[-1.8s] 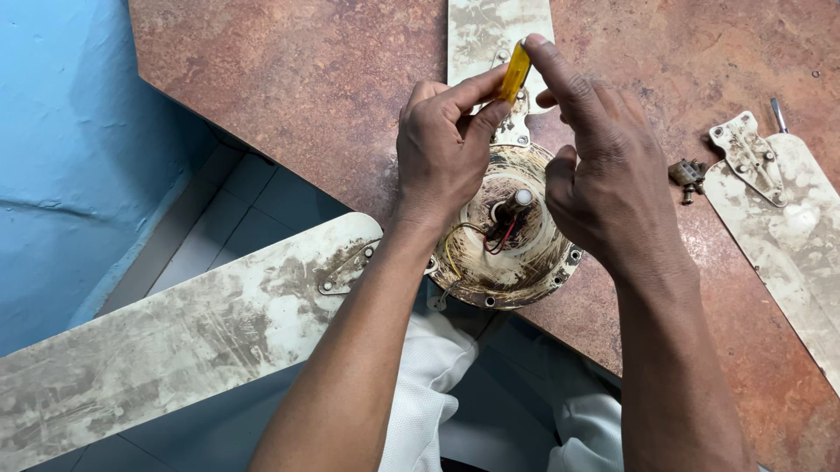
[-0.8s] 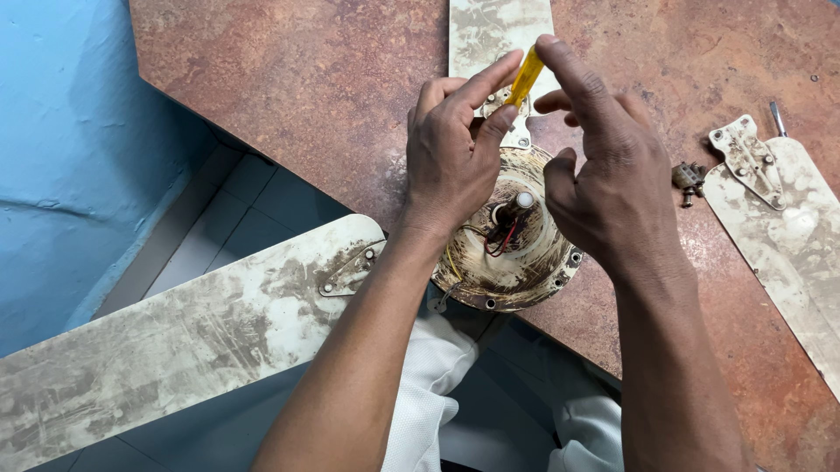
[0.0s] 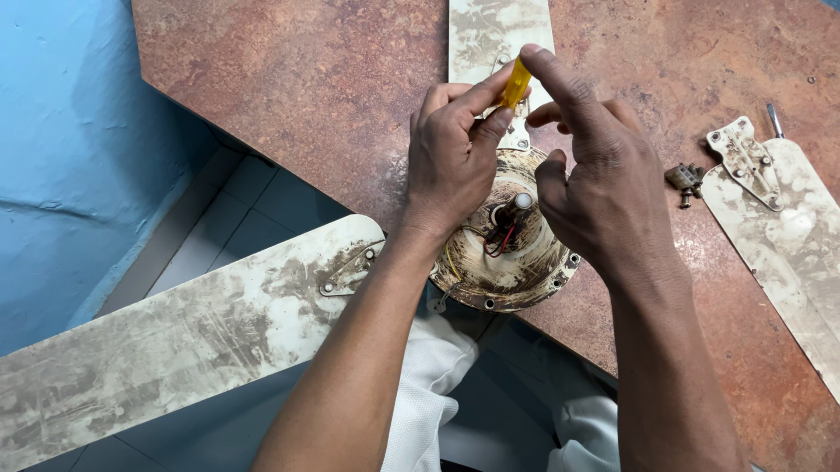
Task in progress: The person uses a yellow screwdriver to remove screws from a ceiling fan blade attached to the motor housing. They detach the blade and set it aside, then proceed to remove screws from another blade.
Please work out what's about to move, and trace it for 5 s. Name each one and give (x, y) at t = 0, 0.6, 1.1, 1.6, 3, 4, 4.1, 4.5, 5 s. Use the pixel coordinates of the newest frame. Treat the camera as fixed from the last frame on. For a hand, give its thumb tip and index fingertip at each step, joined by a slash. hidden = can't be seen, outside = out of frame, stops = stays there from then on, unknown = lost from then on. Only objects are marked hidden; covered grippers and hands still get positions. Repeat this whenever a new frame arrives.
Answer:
left hand: (519, 111)/(513, 69) (514, 108)/(506, 70) (518, 119)/(502, 87) (506, 109)/(510, 66) (526, 120)/(503, 87) (531, 125)/(504, 67) (526, 114)/(509, 57) (522, 119)/(510, 79) (504, 104)/(507, 48)

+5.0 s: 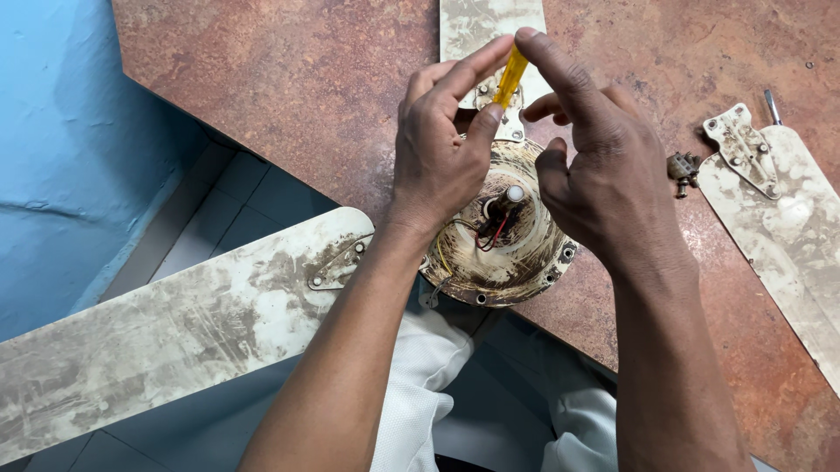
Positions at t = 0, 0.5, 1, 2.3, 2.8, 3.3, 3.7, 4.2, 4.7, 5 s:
left hand: (504, 97)/(507, 39) (524, 105)/(496, 58) (507, 109)/(499, 51) (523, 114)/(493, 83) (528, 116)/(498, 81) (524, 108)/(465, 23) (524, 113)/(480, 46) (508, 102)/(491, 43) (526, 106)/(502, 85) (527, 106)/(496, 86)
right hand: (562, 145)/(528, 39) (562, 148)/(526, 44) (565, 148)/(528, 40) (561, 147)/(521, 51) (562, 146)/(522, 52) (558, 146)/(522, 42) (560, 142)/(517, 46) (558, 147)/(571, 44) (567, 154)/(541, 134) (550, 156)/(513, 129)

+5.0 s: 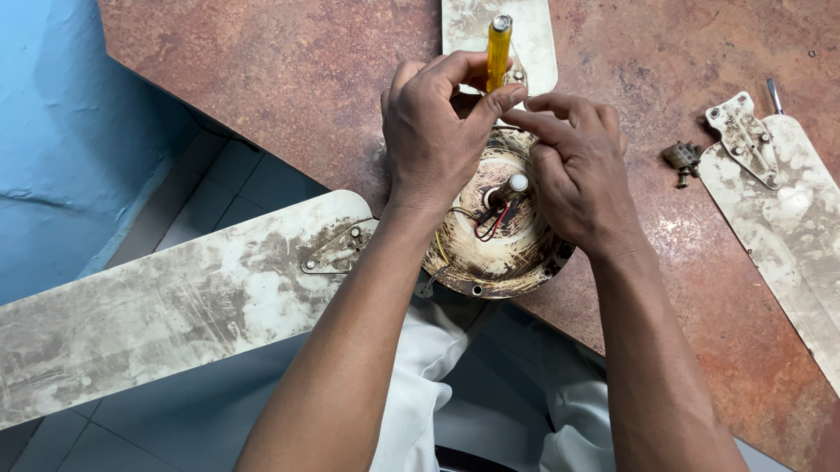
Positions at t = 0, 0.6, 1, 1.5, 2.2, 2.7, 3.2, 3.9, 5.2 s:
yellow screwdriver: (496, 67) (493, 71) (498, 59) (492, 75) (514, 63) (515, 60) (499, 59) (487, 52) (450, 39)
left hand: (526, 94)/(494, 74) (509, 68)/(508, 35) (512, 84)/(498, 52) (525, 94)/(481, 81) (521, 86)/(501, 46) (501, 91)/(506, 38) (509, 94)/(491, 60) (505, 74)/(484, 57) (465, 55)/(443, 34)
right hand: (548, 146)/(510, 118) (534, 152)/(501, 122) (553, 143)/(525, 110) (551, 149)/(527, 99) (503, 91)/(515, 107) (498, 105)/(501, 97) (518, 98)/(518, 84) (530, 86)/(528, 83) (497, 118)/(523, 116)

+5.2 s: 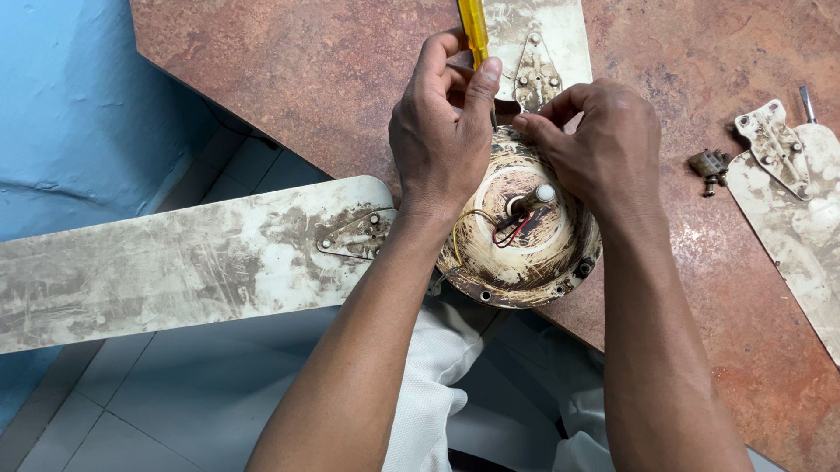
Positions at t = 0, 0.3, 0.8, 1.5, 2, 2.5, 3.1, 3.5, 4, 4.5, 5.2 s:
yellow screwdriver: (479, 46) (479, 43) (479, 43) (480, 42) (484, 40) (492, 46) (489, 43) (486, 33) (487, 33) (487, 37) (501, 50)
dirty white fan blade: (535, 33) (535, 33) (535, 33) (535, 33) (535, 33) (535, 33) (535, 33) (535, 33) (545, 18) (601, 16) (666, 8)
small metal screw: hidden hidden hidden (547, 102) (564, 84) hidden hidden hidden (712, 128) stops
left hand: (494, 62)/(471, 41) (493, 62)/(471, 44) (495, 63)/(471, 44) (495, 62)/(474, 42) (500, 62)/(479, 42) (514, 71)/(486, 55) (511, 67)/(482, 51) (502, 58)/(477, 60) (505, 57)/(478, 56) (503, 59)/(477, 57) (516, 73)/(489, 69)
right hand: (522, 124)/(547, 123) (530, 124)/(532, 114) (528, 127)/(544, 122) (558, 96)/(547, 94) (576, 75)/(561, 69) (717, 135)/(723, 120) (742, 157)/(746, 149) (590, 124)/(635, 98) (509, 133)/(593, 69) (607, 100)/(664, 51) (664, 111)/(722, 53)

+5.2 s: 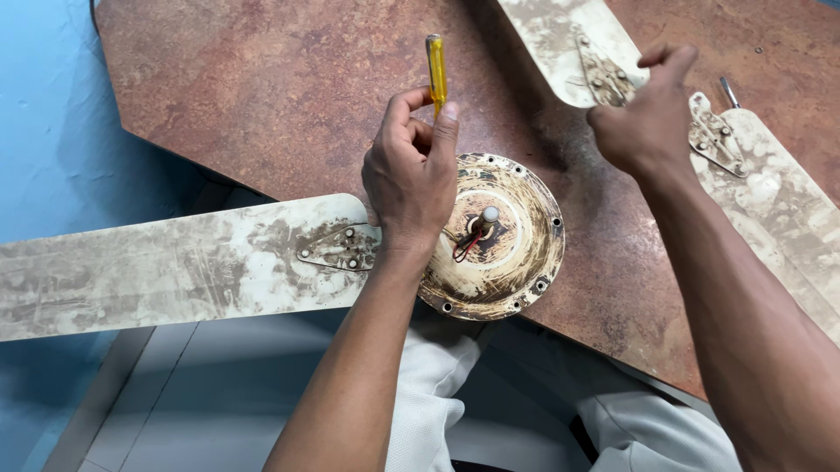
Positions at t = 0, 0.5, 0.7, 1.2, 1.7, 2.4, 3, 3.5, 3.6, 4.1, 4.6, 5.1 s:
yellow screwdriver: (438, 87) (443, 92) (446, 93) (441, 96) (434, 96) (347, 164) (351, 189) (407, 175) (419, 172) (498, 167) (603, 207) (628, 202)
dirty white fan blade: (567, 37) (731, 91) (764, 115) (762, 145) (752, 148) (759, 120) stops
round fan motor housing: (483, 236) (483, 236) (483, 236) (483, 236) (483, 236) (483, 236) (482, 243) (532, 230) (560, 230) (655, 231) (666, 250) (666, 250)
dirty white fan blade: (176, 271) (176, 271) (176, 271) (176, 271) (176, 271) (176, 271) (176, 271) (243, 251) (269, 235) (361, 192) (346, 200) (348, 210)
left hand: (453, 106)/(434, 103) (460, 110)/(438, 108) (461, 111)/(438, 109) (458, 112)/(436, 111) (451, 108)/(431, 104) (353, 170)/(374, 165) (341, 195)/(373, 199) (402, 181)/(426, 202) (413, 178)/(435, 204) (507, 179)/(505, 197) (599, 225)/(580, 201) (558, 274)/(565, 147)
right hand: (607, 118)/(649, 61) (791, 214)/(787, 192) (834, 265)/(831, 239) outside outside (579, 227)/(597, 189) (467, 223)/(483, 216) (520, 204)/(531, 202) (552, 200)/(565, 204) (658, 197)/(662, 199) (626, 216)/(637, 181) (626, 200)/(642, 180)

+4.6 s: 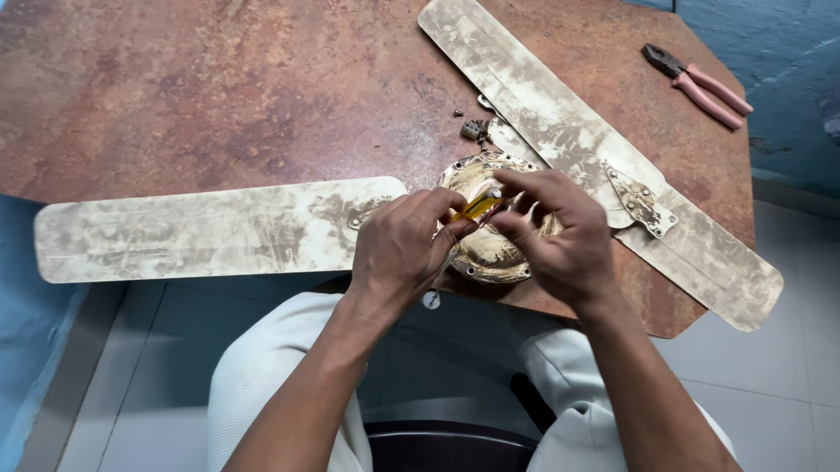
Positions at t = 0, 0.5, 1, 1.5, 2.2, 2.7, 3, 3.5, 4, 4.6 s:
yellow screwdriver: (475, 210) (494, 203) (498, 196) (506, 193) (493, 197) (497, 199) (496, 199) (494, 199) (500, 196) (500, 189)
dirty white fan blade: (223, 233) (232, 244) (236, 249) (247, 252) stops
left hand: (475, 226)/(457, 206) (453, 276)/(440, 160) (418, 312)/(411, 177) (414, 290)/(418, 185) (427, 297)/(425, 179) (427, 297)/(425, 180) (422, 275)/(426, 174) (431, 305)/(426, 180) stops
right hand: (493, 216)/(498, 184) (491, 201)/(502, 183) (504, 188)/(515, 171) (518, 182)/(525, 162) (496, 196)/(496, 175) (494, 186)/(505, 177) (496, 182)/(503, 179) (496, 193)/(491, 175) (494, 186)/(523, 174) (496, 193)/(522, 181)

